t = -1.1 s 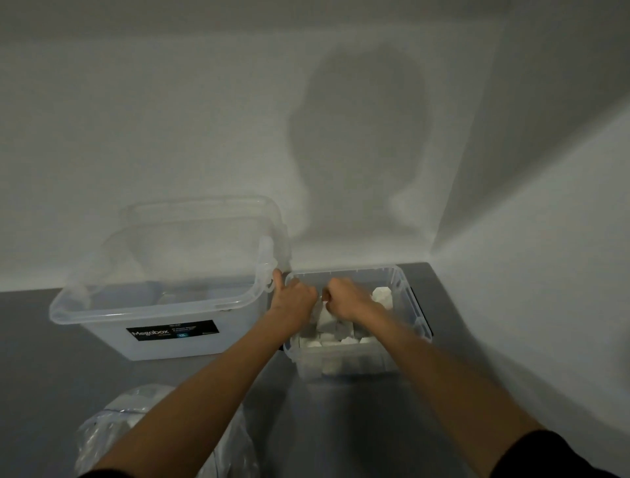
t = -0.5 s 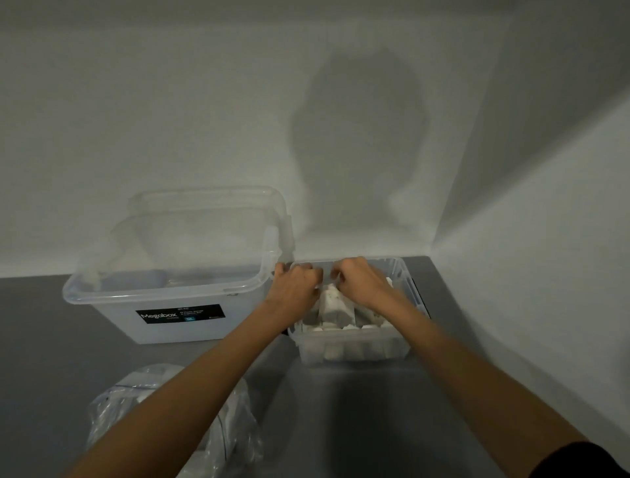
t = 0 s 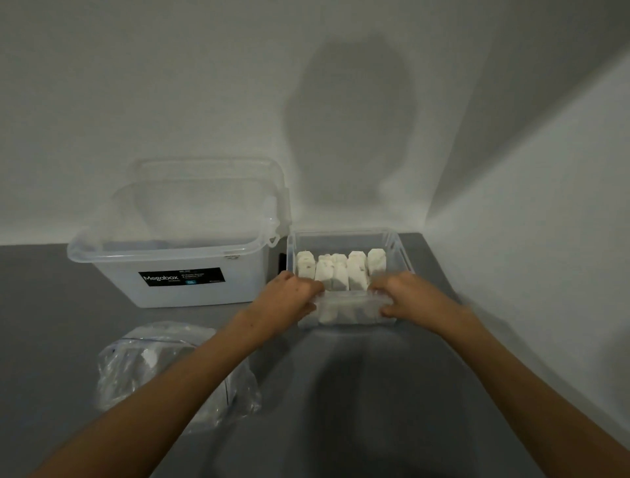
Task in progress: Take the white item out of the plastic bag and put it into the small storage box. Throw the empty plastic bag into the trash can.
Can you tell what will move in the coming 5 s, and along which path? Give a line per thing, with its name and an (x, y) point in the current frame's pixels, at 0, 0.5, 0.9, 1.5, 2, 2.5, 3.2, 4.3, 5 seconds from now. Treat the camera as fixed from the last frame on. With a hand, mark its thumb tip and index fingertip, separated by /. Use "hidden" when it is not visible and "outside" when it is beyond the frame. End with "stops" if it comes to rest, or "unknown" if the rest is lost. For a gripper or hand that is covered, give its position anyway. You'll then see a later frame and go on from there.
small clear storage box: (348, 280) (345, 259) (338, 246) (335, 243) (340, 246) stops
clear plastic zip bag: (175, 376) (175, 376) (175, 376) (175, 376) (175, 376) (168, 390) (163, 394) (238, 457) outside
left hand: (320, 300)/(324, 285) (311, 267)/(318, 261) (305, 250)/(311, 245) (308, 257)/(316, 238) (235, 297)/(244, 289) (124, 377)/(124, 345) (136, 375)/(156, 367) (198, 394)/(265, 375) outside
right hand: (380, 308)/(369, 290) (385, 271)/(374, 267) (377, 252)/(367, 248) (370, 252)/(356, 229) (272, 300)/(268, 288) (205, 378)/(214, 342) (165, 410)/(188, 356) outside/(243, 461) outside

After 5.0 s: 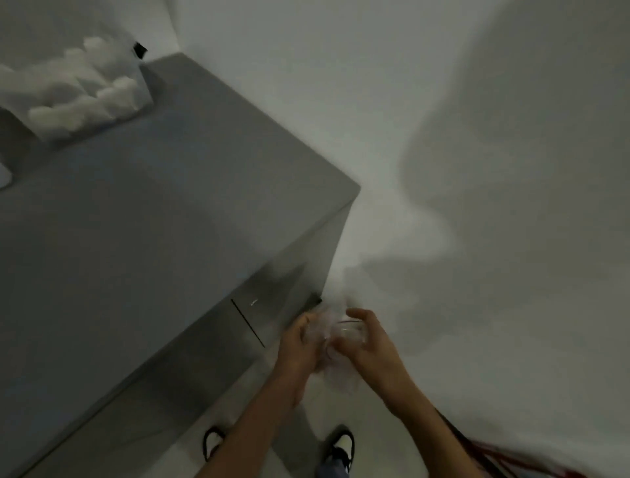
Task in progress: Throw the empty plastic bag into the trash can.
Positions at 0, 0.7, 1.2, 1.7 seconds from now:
left hand: (332, 318)/(332, 326) (320, 349)/(318, 338) unknown
right hand: (330, 339)/(343, 313) (332, 360)/(341, 343) unknown

